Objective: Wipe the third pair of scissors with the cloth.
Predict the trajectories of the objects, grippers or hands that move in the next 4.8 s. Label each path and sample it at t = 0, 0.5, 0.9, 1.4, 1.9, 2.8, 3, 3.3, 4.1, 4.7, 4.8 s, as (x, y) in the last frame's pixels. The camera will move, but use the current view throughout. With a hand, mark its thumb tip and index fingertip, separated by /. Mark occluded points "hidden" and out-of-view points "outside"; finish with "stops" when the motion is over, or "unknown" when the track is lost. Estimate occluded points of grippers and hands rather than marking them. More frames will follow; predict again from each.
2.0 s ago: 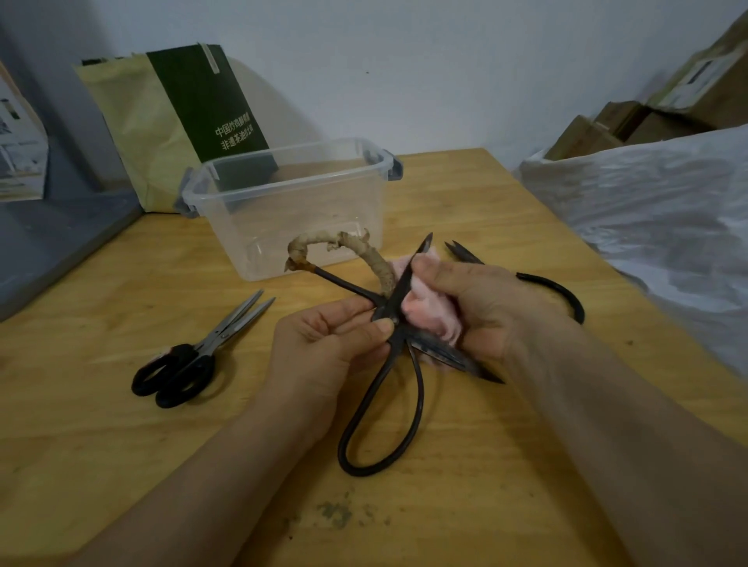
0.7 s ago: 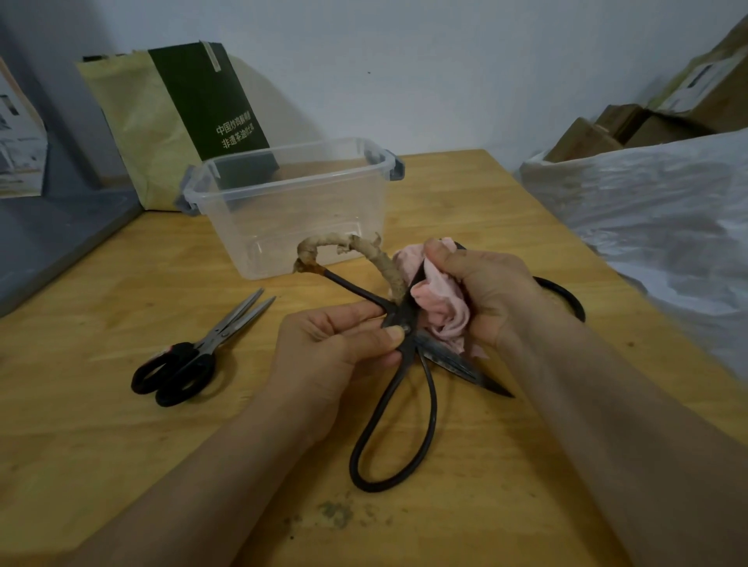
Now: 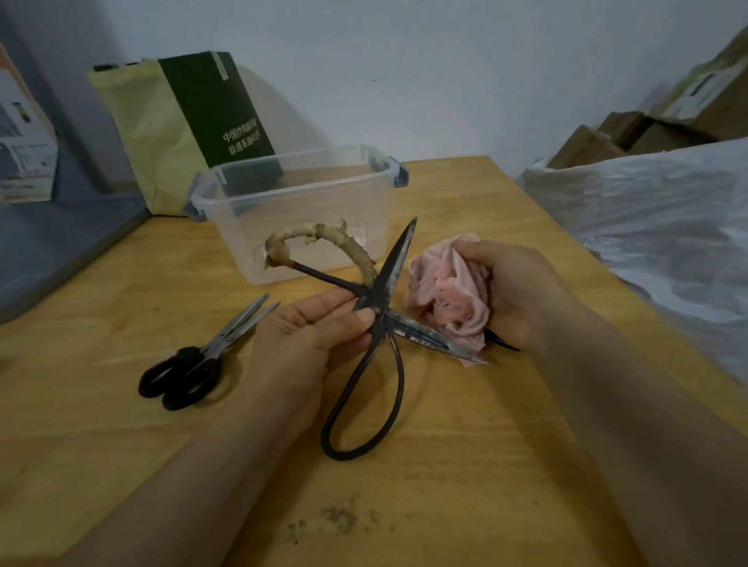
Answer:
large black scissors with a fabric-wrapped handle: (378, 310) (368, 305) (371, 309) (376, 314) (381, 319) (386, 318) (390, 317) (392, 319) (387, 317) (387, 321) (385, 323)
pink cloth: (450, 295) (457, 313) (452, 320) (410, 300) (407, 305) (408, 309) (424, 308) (426, 302) (401, 312) (397, 316) (395, 319)
left hand: (374, 319)/(370, 292) (366, 313)/(365, 287) (370, 316)/(366, 290) (373, 321)/(372, 293) (373, 328)/(373, 300) (378, 327)/(371, 295) (384, 326)/(375, 296) (388, 328)/(378, 297) (382, 328)/(379, 298) (385, 343)/(387, 307) (384, 342)/(388, 312)
right hand: (447, 247)/(438, 255) (492, 269)/(459, 245) (444, 274)/(438, 276) (386, 282)/(385, 258) (386, 286)/(388, 283) (388, 297)/(408, 294) (399, 273)/(417, 280) (406, 273)/(425, 273) (381, 306)/(401, 299) (378, 303)/(373, 305) (377, 306)/(373, 311)

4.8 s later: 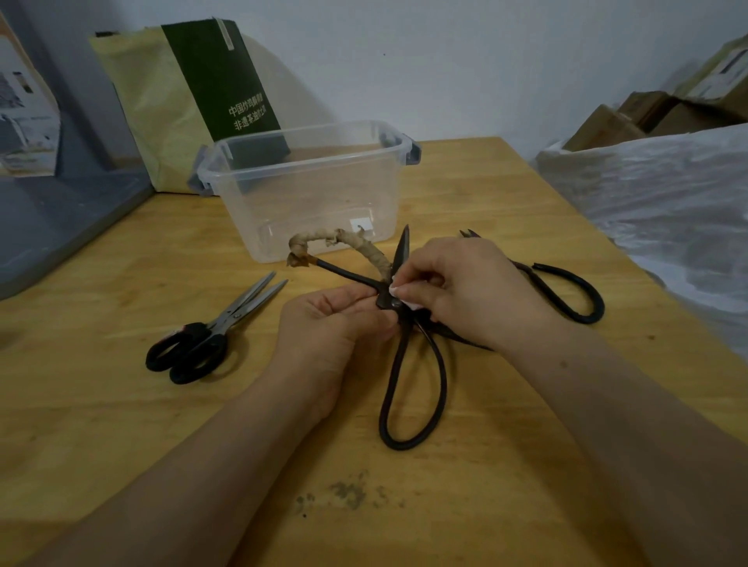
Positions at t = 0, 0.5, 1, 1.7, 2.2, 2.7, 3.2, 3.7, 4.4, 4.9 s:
large black scissors with a fabric-wrapped handle: (395, 302) (397, 301) (397, 306) (396, 303) (393, 303) (393, 304) (392, 301) (398, 300) (415, 305) (346, 234)
pink cloth: (406, 298) (421, 297) (401, 291) (405, 288) (401, 280) (408, 300) (411, 300) (415, 279) (445, 276) (465, 269)
left hand: (394, 322)/(398, 291) (393, 318)/(399, 289) (395, 322)/(402, 294) (395, 321)/(399, 294) (392, 321)/(396, 294) (393, 321)/(398, 295) (393, 320)/(399, 291) (397, 316)/(404, 286) (414, 323)/(422, 290) (341, 247)/(343, 224)
right hand: (388, 285)/(383, 290) (403, 277)/(403, 277) (381, 295)/(376, 292) (388, 283)/(390, 275) (393, 291)/(383, 288) (382, 291)/(391, 296) (388, 299)/(403, 298) (388, 285)/(407, 275) (424, 240)/(439, 241) (472, 240)/(468, 228)

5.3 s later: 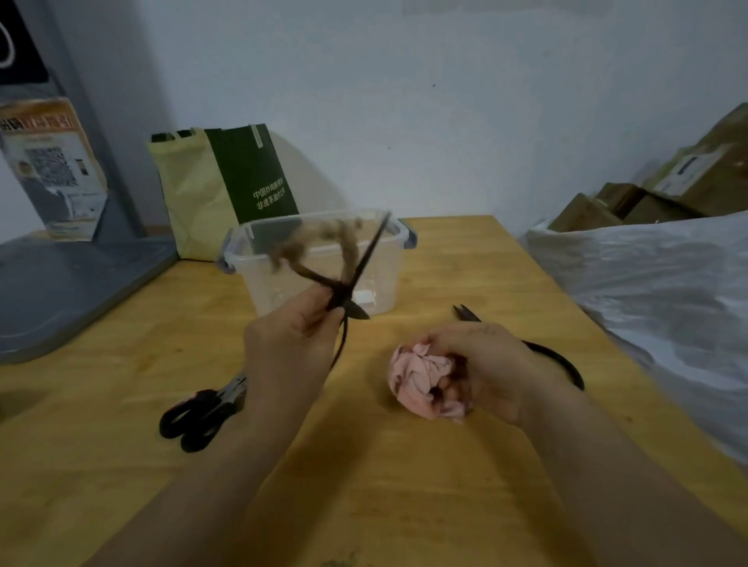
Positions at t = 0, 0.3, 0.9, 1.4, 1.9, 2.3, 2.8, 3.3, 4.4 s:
large black scissors with a fabric-wrapped handle: (342, 295) (373, 325) (362, 317) (324, 329) (381, 362) (387, 366) (388, 375) (390, 379) (389, 383)
pink cloth: (423, 379) (416, 400) (405, 398) (444, 386) (415, 343) (388, 345) (397, 359) (405, 364) (383, 377)
left hand: (341, 303)/(343, 277) (343, 346)/(371, 322) (357, 332)/(364, 334) (347, 342)/(340, 320) (399, 397)/(400, 349) (402, 397)/(398, 348) (404, 404)/(402, 364) (407, 408)/(404, 376) (403, 409)/(400, 385)
right hand: (427, 356)/(410, 356) (404, 337)/(384, 367) (397, 356)/(382, 370) (447, 368)/(442, 361) (397, 347)/(391, 301) (377, 345)/(371, 331) (377, 353)/(381, 357) (387, 360)/(385, 360) (377, 370)/(371, 372)

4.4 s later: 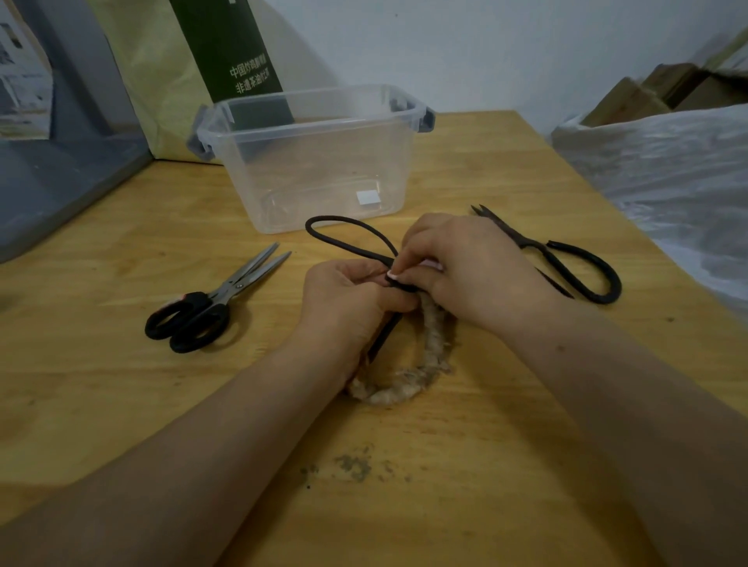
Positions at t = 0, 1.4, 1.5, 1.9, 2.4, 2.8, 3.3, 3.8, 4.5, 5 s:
large black scissors with a fabric-wrapped handle: (402, 281) (409, 262) (407, 260) (410, 253) (404, 248) stops
pink cloth: (395, 275) (455, 277) (455, 269) (457, 277) (449, 279) (462, 281) (451, 267) (456, 268) (457, 268) (452, 275)
left hand: (418, 309)/(415, 284) (423, 298)/(420, 252) (421, 295)/(415, 245) (422, 290)/(409, 233) (415, 286)/(410, 230) (412, 287)/(409, 235) (416, 285)/(410, 227) stops
right hand: (389, 267)/(381, 270) (421, 238)/(435, 239) (438, 238)/(434, 253) (421, 266)/(433, 259) (413, 258)/(423, 254) (429, 261)/(442, 255) (413, 244)/(419, 253) (431, 280)/(435, 273) (437, 242)/(437, 252) (418, 252)/(428, 249)

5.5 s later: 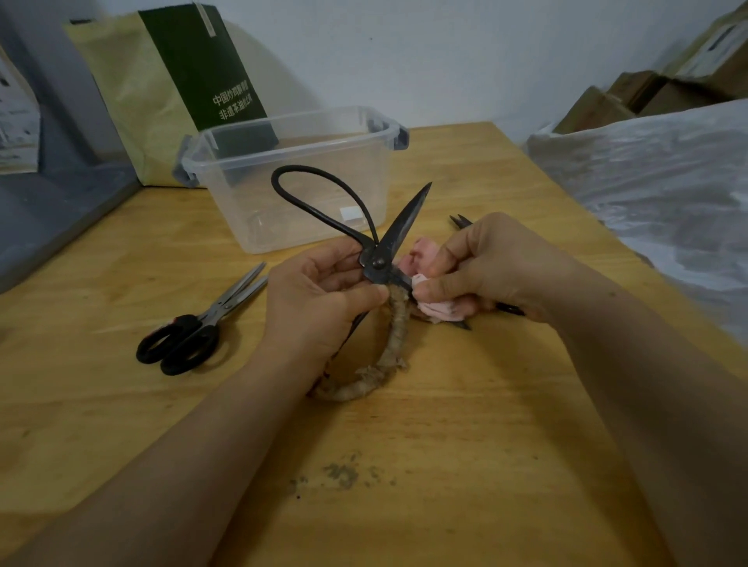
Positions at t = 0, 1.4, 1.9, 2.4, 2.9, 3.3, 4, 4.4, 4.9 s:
large black scissors with a fabric-wrapped handle: (378, 263) (377, 261) (373, 261) (368, 260) (365, 261) (346, 252) (359, 259) (380, 288) (381, 283)
pink cloth: (430, 284) (432, 277) (426, 274) (414, 268) (420, 271) (416, 258) (436, 248) (393, 273) (400, 263)
left hand: (390, 296)/(380, 244) (386, 293)/(381, 243) (383, 292)/(377, 243) (380, 291)/(371, 242) (376, 292)/(369, 250) (358, 276)/(343, 244) (372, 289)/(361, 249) (390, 317)/(381, 276) (391, 315)/(378, 272)
right hand: (411, 295)/(425, 291) (425, 310)/(434, 298) (420, 307)/(431, 295) (402, 294)/(409, 283) (431, 316)/(428, 299) (421, 246)/(418, 241) (444, 215)/(445, 205) (382, 281)/(373, 268) (394, 264)/(383, 253)

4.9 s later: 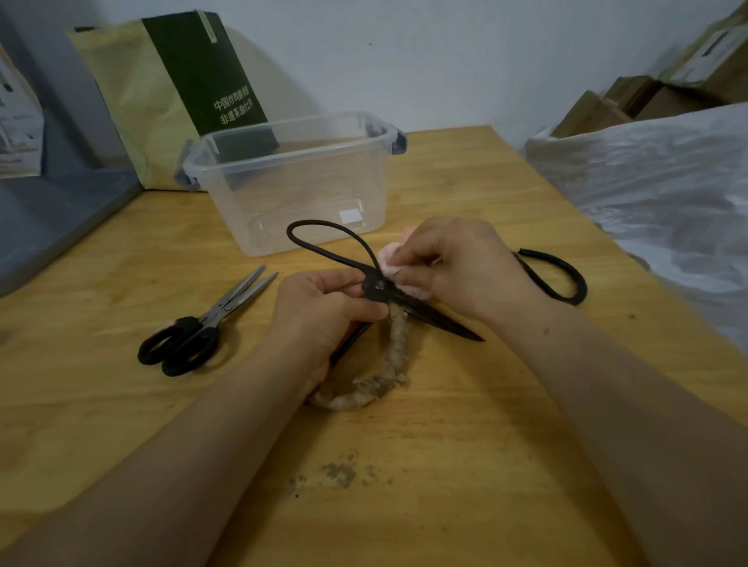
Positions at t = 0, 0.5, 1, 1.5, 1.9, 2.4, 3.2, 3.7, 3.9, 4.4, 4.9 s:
large black scissors with a fabric-wrapped handle: (379, 285) (381, 282) (382, 278) (382, 274) (384, 273) (384, 272) (384, 270) (385, 272) (388, 272) (392, 276) (400, 274)
pink cloth: (397, 265) (405, 262) (427, 249) (428, 245) (412, 250) (424, 244) (428, 246) (428, 248) (431, 249) (433, 246) (445, 238)
left hand: (389, 317)/(376, 275) (392, 313)/(377, 271) (392, 311)/(387, 265) (393, 309)/(384, 258) (394, 306)/(391, 258) (396, 303)/(385, 253) (395, 302)/(387, 247) (395, 306)/(394, 257) (396, 304)/(398, 253) (402, 310)/(401, 259) (406, 309)/(407, 257)
right hand: (392, 267)/(381, 256) (393, 259)/(381, 253) (420, 228)/(410, 213) (425, 232)/(415, 220) (398, 233)/(396, 230) (415, 217)/(408, 215) (411, 229)/(411, 214) (413, 235)/(410, 219) (418, 226)/(418, 211) (434, 208)/(434, 193) (464, 199)/(462, 193)

